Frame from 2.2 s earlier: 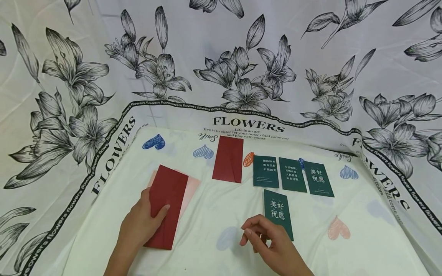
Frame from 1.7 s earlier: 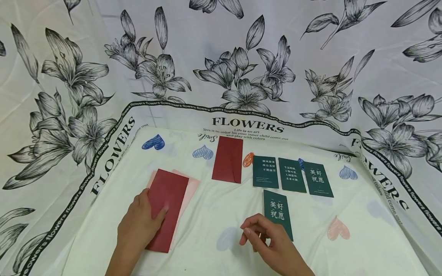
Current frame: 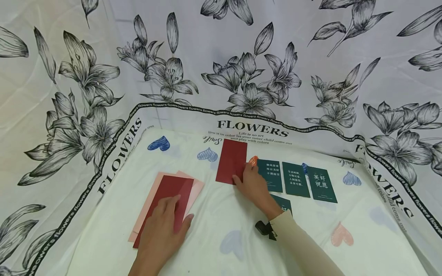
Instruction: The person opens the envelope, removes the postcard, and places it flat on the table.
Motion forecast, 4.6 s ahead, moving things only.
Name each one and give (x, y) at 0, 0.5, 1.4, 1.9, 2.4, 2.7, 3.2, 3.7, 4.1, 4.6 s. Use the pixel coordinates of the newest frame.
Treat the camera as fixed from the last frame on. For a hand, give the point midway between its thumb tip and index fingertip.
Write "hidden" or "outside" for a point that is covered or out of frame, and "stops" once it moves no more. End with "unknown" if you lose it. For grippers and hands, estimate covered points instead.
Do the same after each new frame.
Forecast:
dark red envelope: (232, 161) (231, 162) (231, 161) (230, 155) (234, 161) (235, 169) (236, 190) (236, 201) stops
left hand: (180, 206) (180, 207) (191, 209) (189, 208) (195, 208) (200, 205) (212, 206) (219, 209) (220, 210) (223, 214)
right hand: (236, 172) (237, 168) (239, 170) (237, 164) (242, 172) (242, 183) (243, 204) (242, 215) (242, 210) (241, 211)

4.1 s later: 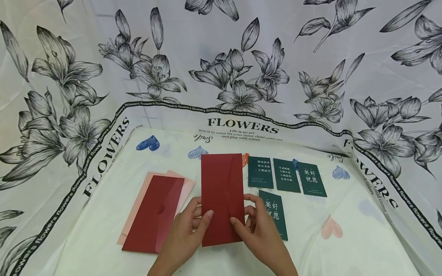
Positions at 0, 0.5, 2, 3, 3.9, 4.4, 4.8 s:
dark red envelope: (222, 199) (223, 201) (226, 199) (232, 204) (228, 203) stops
green postcard with white text: hidden hidden (242, 196) (253, 200) (252, 208) (256, 206) (258, 206)
left hand: (209, 209) (212, 213) (209, 212) (215, 218) (210, 216) stops
right hand: (231, 208) (231, 210) (259, 208) (247, 211) (258, 208) (264, 207) (267, 206)

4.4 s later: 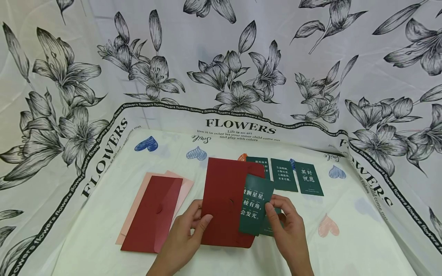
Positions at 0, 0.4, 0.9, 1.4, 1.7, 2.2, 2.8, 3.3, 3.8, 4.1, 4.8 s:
dark red envelope: (227, 201) (225, 200) (223, 200) (223, 199) (221, 200) (220, 201) (218, 207) (215, 207) stops
green postcard with white text: (253, 205) (256, 204) (263, 199) (274, 199) (286, 198) (301, 205) (314, 210) (311, 213) (312, 213) (310, 216) (308, 218)
left hand: (208, 214) (208, 213) (205, 212) (204, 211) (201, 210) (201, 208) (200, 207) (197, 208) stops
right hand: (262, 205) (265, 204) (277, 201) (291, 202) (301, 201) (316, 205) (329, 207) (325, 209) (325, 210) (321, 211) (319, 215)

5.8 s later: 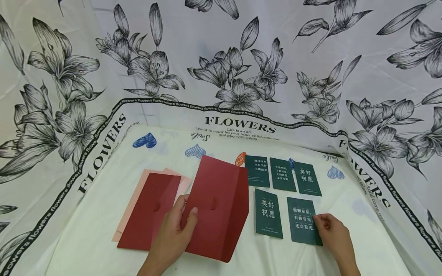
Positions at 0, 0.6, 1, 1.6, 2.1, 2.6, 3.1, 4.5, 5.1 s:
dark red envelope: (212, 205) (218, 207) (227, 215) (230, 218) (231, 219) (232, 219) (233, 218) (233, 219) (224, 218)
left hand: (194, 207) (201, 208) (208, 212) (212, 217) (218, 220) (221, 219) (219, 218) (218, 217) (213, 217)
right hand: (314, 219) (297, 211) (255, 221) (245, 224) (245, 226) (244, 227) (241, 226) (239, 224) (231, 222)

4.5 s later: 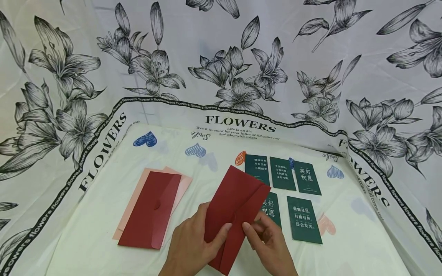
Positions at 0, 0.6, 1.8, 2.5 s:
dark red envelope: (233, 217) (225, 216) (157, 201) (155, 205)
left hand: (219, 216) (214, 215) (143, 199) (139, 208)

